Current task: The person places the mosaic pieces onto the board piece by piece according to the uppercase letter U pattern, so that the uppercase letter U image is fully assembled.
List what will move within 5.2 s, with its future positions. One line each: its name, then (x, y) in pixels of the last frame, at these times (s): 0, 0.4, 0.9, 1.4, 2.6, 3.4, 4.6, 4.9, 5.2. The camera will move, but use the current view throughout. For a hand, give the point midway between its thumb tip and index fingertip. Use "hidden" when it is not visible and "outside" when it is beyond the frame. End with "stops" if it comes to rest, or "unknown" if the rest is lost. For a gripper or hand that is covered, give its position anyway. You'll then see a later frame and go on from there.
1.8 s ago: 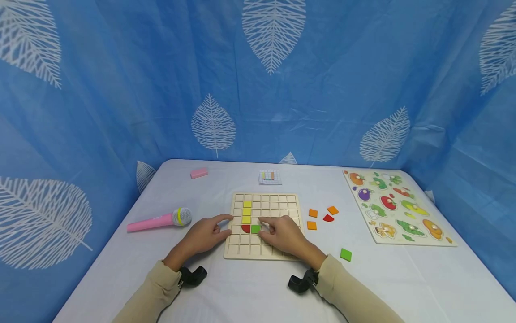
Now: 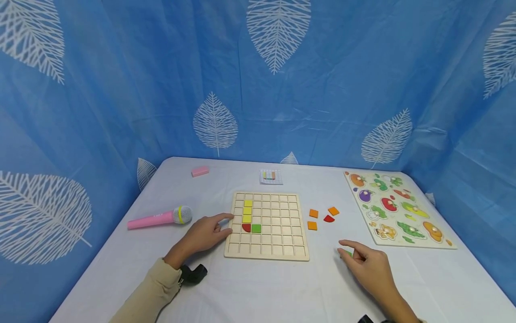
green square tile: (346, 255) (345, 255) (346, 255) (345, 255) (323, 243) (278, 236) (266, 229) stops
right hand: (341, 250) (352, 255) (351, 258) (351, 259) (326, 249) (281, 238) (269, 230) (272, 230) (284, 232)

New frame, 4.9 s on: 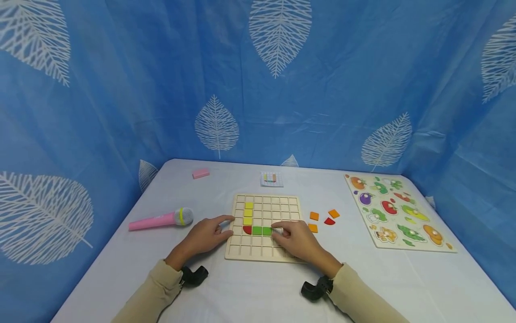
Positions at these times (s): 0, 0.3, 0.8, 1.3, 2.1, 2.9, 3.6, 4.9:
red quarter-circle tile: (329, 222) (329, 222) (329, 222) (328, 221) (329, 220) (328, 218) (305, 222) (279, 231)
right hand: (273, 232) (285, 233) (327, 225) (336, 225) (331, 224) (331, 223) (307, 226) (279, 235)

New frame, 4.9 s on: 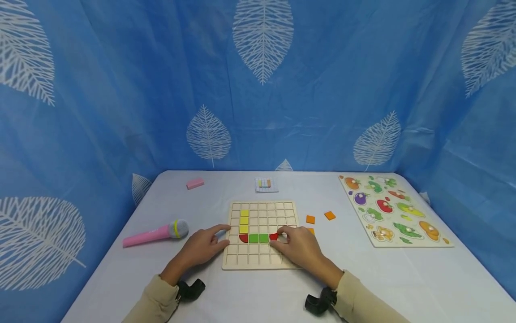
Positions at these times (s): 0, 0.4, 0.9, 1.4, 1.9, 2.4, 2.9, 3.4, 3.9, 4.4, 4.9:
orange square tile: (312, 231) (312, 231) (312, 231) (312, 231) (312, 231) (310, 231) (308, 231) (309, 232) (309, 232) (309, 231) (295, 231)
right hand: (275, 241) (274, 242) (274, 241) (275, 241) (277, 241) (293, 231) (311, 233) (312, 234) (312, 235) (311, 234) (297, 235)

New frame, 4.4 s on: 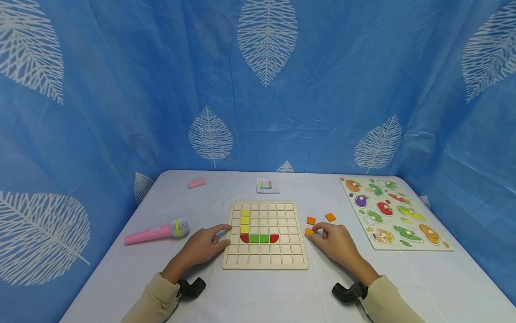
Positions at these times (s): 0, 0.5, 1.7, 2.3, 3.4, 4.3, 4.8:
orange square tile: (310, 231) (295, 231) (274, 230) stops
right hand: (312, 235) (298, 235) (276, 231) (278, 230) (313, 222) stops

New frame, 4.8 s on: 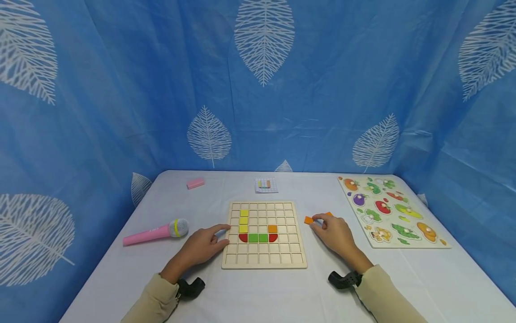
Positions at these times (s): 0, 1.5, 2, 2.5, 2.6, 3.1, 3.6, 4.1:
orange square tile: (309, 220) (290, 217) (273, 217) stops
right hand: (314, 222) (295, 219) (276, 219) (275, 220) (275, 220) (275, 221) (277, 217) (312, 215)

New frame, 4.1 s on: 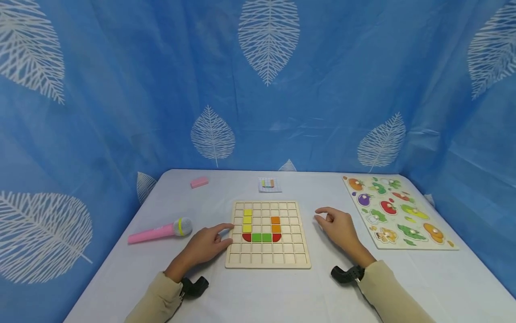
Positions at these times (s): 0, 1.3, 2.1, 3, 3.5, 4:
orange square tile: hidden (333, 216) (333, 216) (323, 214) (294, 216) (275, 213)
right hand: (318, 216) (340, 222) (339, 222) (329, 218) (299, 217) (279, 214)

